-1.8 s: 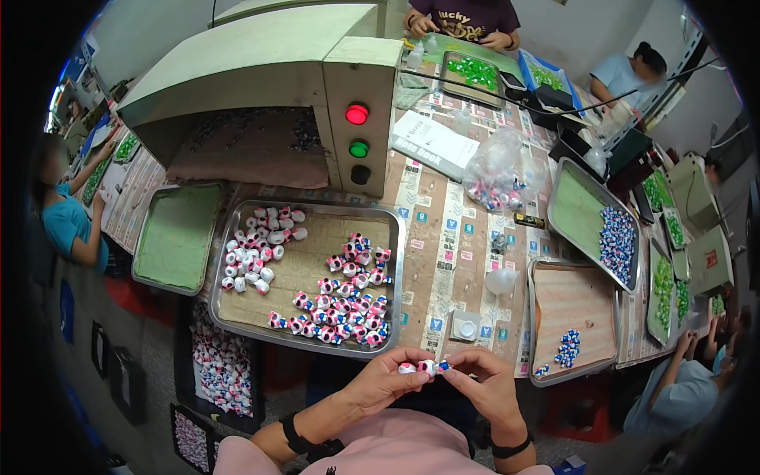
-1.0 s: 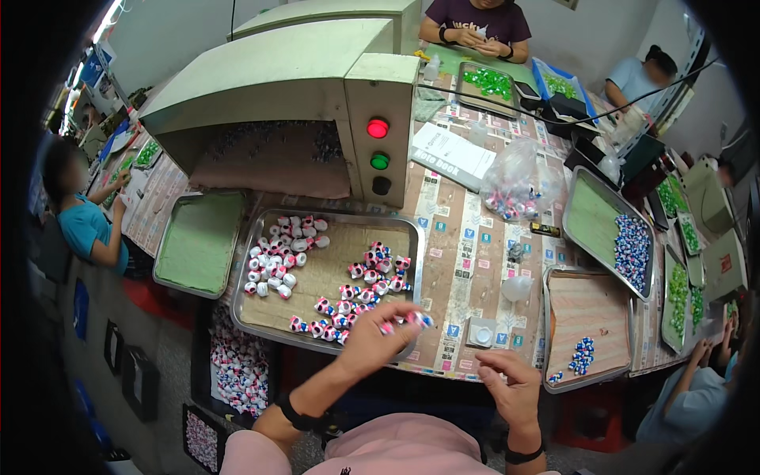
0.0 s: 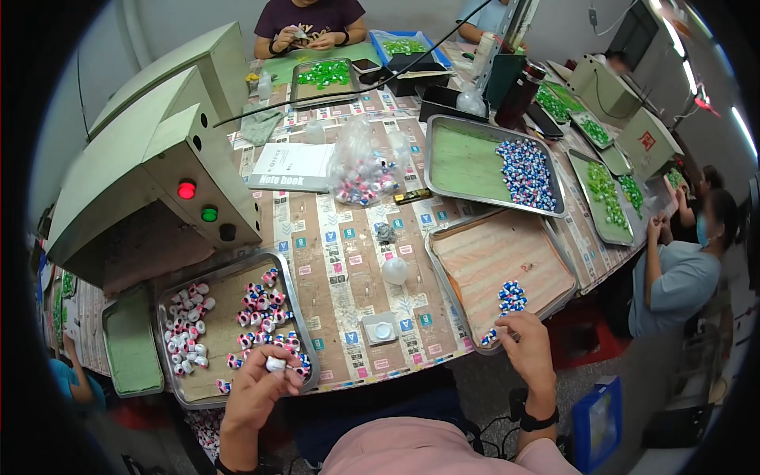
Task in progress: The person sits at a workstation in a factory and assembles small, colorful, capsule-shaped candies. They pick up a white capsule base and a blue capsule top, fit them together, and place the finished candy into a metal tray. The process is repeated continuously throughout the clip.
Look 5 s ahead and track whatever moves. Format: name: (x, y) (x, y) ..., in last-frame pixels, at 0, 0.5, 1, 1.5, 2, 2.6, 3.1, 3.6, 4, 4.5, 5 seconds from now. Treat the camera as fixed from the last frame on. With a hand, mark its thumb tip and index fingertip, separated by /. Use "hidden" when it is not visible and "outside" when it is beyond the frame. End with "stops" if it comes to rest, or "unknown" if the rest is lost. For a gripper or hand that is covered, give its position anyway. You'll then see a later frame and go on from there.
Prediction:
white and pink capsule base: (275, 365) (343, 386) (359, 384) (358, 384) (365, 380) (363, 386) (251, 282) hidden hidden hidden hidden
blue capsule top: (494, 332) (481, 323) (406, 338) (390, 332) (377, 374) (372, 383) (258, 279) hidden hidden hidden hidden
left hand: (281, 371)/(285, 356) (339, 393)/(347, 369) (348, 385)/(360, 369) (349, 387)/(361, 372) (356, 387)/(366, 369) (358, 389)/(367, 372) (256, 281)/(256, 277) (246, 286)/(233, 268) (224, 310)/(216, 293) (220, 321)/(220, 311) (202, 305)/(196, 297)
right hand: (500, 335)/(502, 325) (479, 332)/(479, 320) (408, 342)/(406, 331) (396, 333)/(393, 326) (382, 379)/(379, 368) (377, 387)/(373, 376) (386, 367)/(379, 359) (403, 361)/(398, 355) (404, 362)/(399, 357) (406, 364)/(400, 358) (415, 361)/(412, 355)

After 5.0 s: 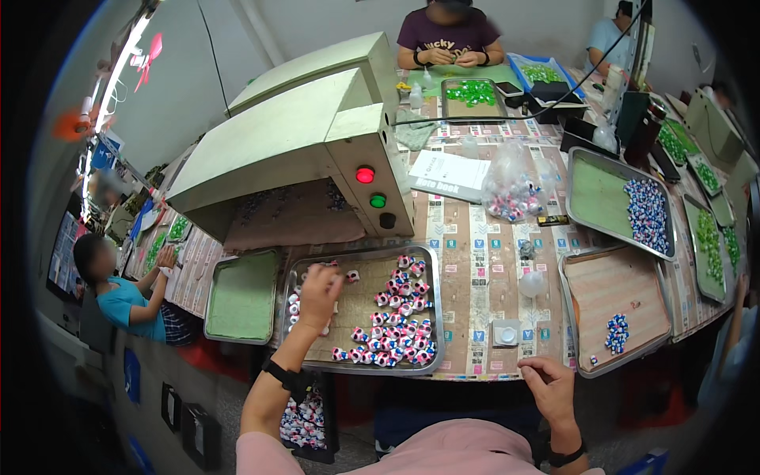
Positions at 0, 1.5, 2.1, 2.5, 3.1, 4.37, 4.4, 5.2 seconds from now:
white and pink capsule base: hidden (385, 335) (473, 374) (470, 380) stops
blue capsule top: hidden (592, 361) (545, 364) (533, 348) (513, 337) (484, 383) stops
white and pink capsule base: hidden (380, 347) (457, 382) (452, 384) hidden (455, 386) (453, 387) (445, 386)
white and pink capsule base: hidden (373, 357) (446, 394) hidden hidden hidden hidden (435, 390)
left hand: (340, 279)/(336, 270) (373, 334)/(383, 315) (460, 373)/(475, 363) (464, 384)/(475, 370) (462, 378)/(479, 369) (470, 385)/(479, 377) (469, 385)/(478, 377) (470, 390)/(474, 373)
right hand: (526, 369)/(524, 363) (592, 366)/(595, 358) (545, 370)/(546, 357) (533, 354)/(534, 342) (518, 341)/(517, 333) (485, 387)/(485, 376) stops

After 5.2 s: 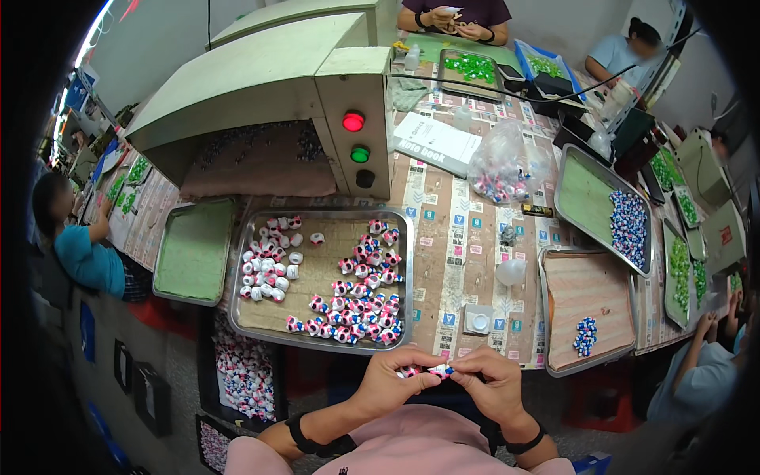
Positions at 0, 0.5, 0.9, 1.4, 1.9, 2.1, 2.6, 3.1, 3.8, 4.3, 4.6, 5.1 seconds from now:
white and pink capsule base: (439, 370) (420, 323) (388, 285) hidden hidden hidden hidden hidden hidden hidden hidden hidden
blue capsule top: (449, 370) (430, 323) hidden hidden hidden hidden hidden hidden hidden hidden hidden hidden
white and pink capsule base: (411, 372) (393, 329) (400, 345) (409, 364) (432, 368) (433, 368) (435, 370) (436, 364) (440, 363) (438, 372) (405, 331) (337, 276)
blue capsule top: hidden hidden hidden (574, 347) (539, 343) (511, 342) (496, 330) (484, 327) (452, 365) (448, 373) (417, 333) hidden
white and pink capsule base: (400, 375) (383, 335) hidden hidden hidden hidden hidden hidden hidden (412, 373) (378, 342) (361, 331)
left hand: (438, 378)/(443, 361) (415, 331)/(418, 314) (386, 300)/(387, 286) (410, 372)/(418, 355) (428, 371)/(443, 356) (426, 369)/(443, 355) (429, 365)/(442, 360) (432, 368)/(442, 359) (434, 364)/(442, 355) (436, 373)/(441, 365) (407, 334)/(408, 323) (332, 279)/(332, 266)
right hand: (451, 376)/(452, 364) (462, 352)/(462, 335) (531, 347)/(531, 339) (573, 353)/(578, 344) (539, 348)/(541, 337) (511, 350)/(512, 338) (495, 334)/(495, 325) (487, 332)/(488, 323) (453, 371)/(455, 356) (449, 380)/(451, 368) (450, 379)/(451, 358) (480, 368)/(480, 357)

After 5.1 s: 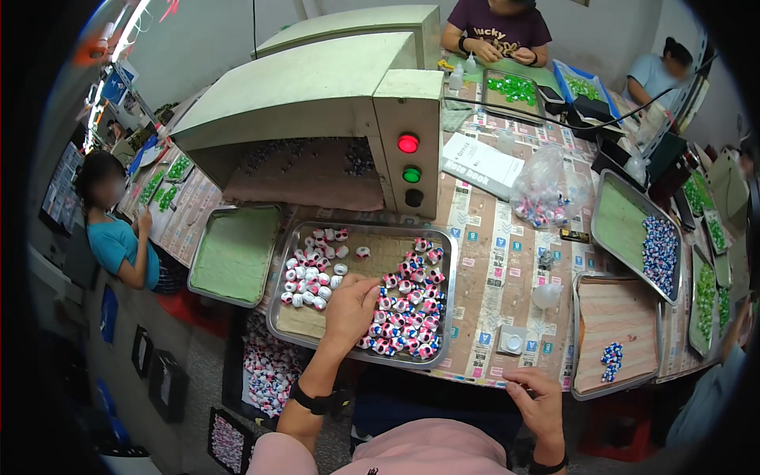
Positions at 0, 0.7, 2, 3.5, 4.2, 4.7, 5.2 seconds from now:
white and pink capsule base: (401, 343) (379, 325) (460, 373) (472, 384) (368, 301) hidden hidden
blue capsule top: hidden (607, 364) (518, 344) (480, 386) (376, 304) hidden hidden
left hand: (375, 291)/(376, 279) (386, 332)/(388, 314) (454, 375)/(467, 362) (467, 388)/(474, 376) (367, 303)/(367, 294) (334, 298)/(323, 274) (316, 286)/(314, 272)
right hand: (510, 386)/(511, 376) (605, 371)/(610, 363) (521, 350)/(523, 342) (481, 393)/(484, 384) (486, 389)/(486, 379) (484, 388)/(483, 380) (492, 389)/(492, 379)

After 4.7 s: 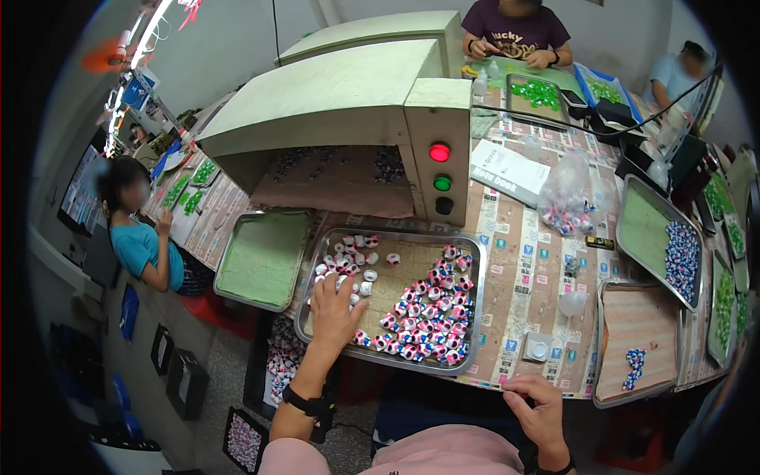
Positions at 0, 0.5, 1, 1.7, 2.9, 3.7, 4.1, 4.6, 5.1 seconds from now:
white and pink capsule base: hidden hidden (304, 282) (331, 282) (497, 381) stops
blue capsule top: hidden hidden hidden hidden (553, 367) (540, 350) (520, 382) (510, 386) (509, 384)
handful of white capsule bases: (334, 286) (331, 279) (311, 297) (327, 301) (476, 385) stops
left hand: (362, 304)/(351, 280) (343, 292)/(341, 279) (304, 274)/(309, 267) (319, 279)/(337, 262) (487, 380)/(499, 370) (492, 390)/(504, 378) (493, 385)/(502, 372) (495, 388)/(497, 379) (496, 388)/(497, 379)
right hand: (507, 395)/(507, 387) (515, 396)/(515, 386) (556, 380)/(557, 372) (650, 385)/(654, 380) (553, 374)/(553, 362) (544, 357)/(547, 348) (521, 386)/(524, 375) (512, 390)/(515, 380) (508, 391)/(512, 382)

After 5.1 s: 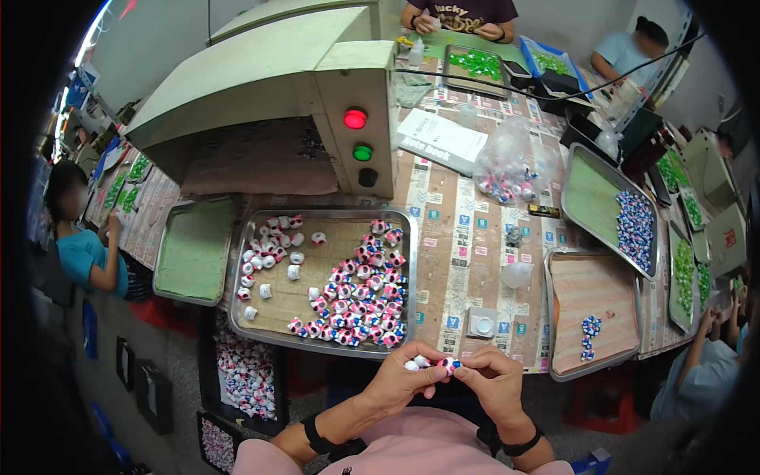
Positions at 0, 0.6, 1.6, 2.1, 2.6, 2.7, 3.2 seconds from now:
white and pink capsule base: (446, 366) (378, 339) hidden hidden hidden hidden hidden
blue capsule top: (456, 365) (386, 341) hidden hidden hidden hidden hidden
handful of white capsule bases: (417, 363) (355, 347) (281, 294) (379, 343) (416, 361) stops
blue capsule top: hidden hidden hidden (582, 339) (503, 343) (496, 336) (488, 325)
left hand: (442, 370)/(442, 360) (383, 351)/(381, 338) (293, 295)/(293, 281) (386, 343)/(392, 333) (427, 364)/(437, 350) stops
right hand: (455, 372)/(459, 362) (455, 372)/(454, 361) (578, 349)/(580, 343) (578, 343)/(583, 333) (501, 350)/(503, 335) (497, 343)/(498, 331) (493, 332)/(492, 323)

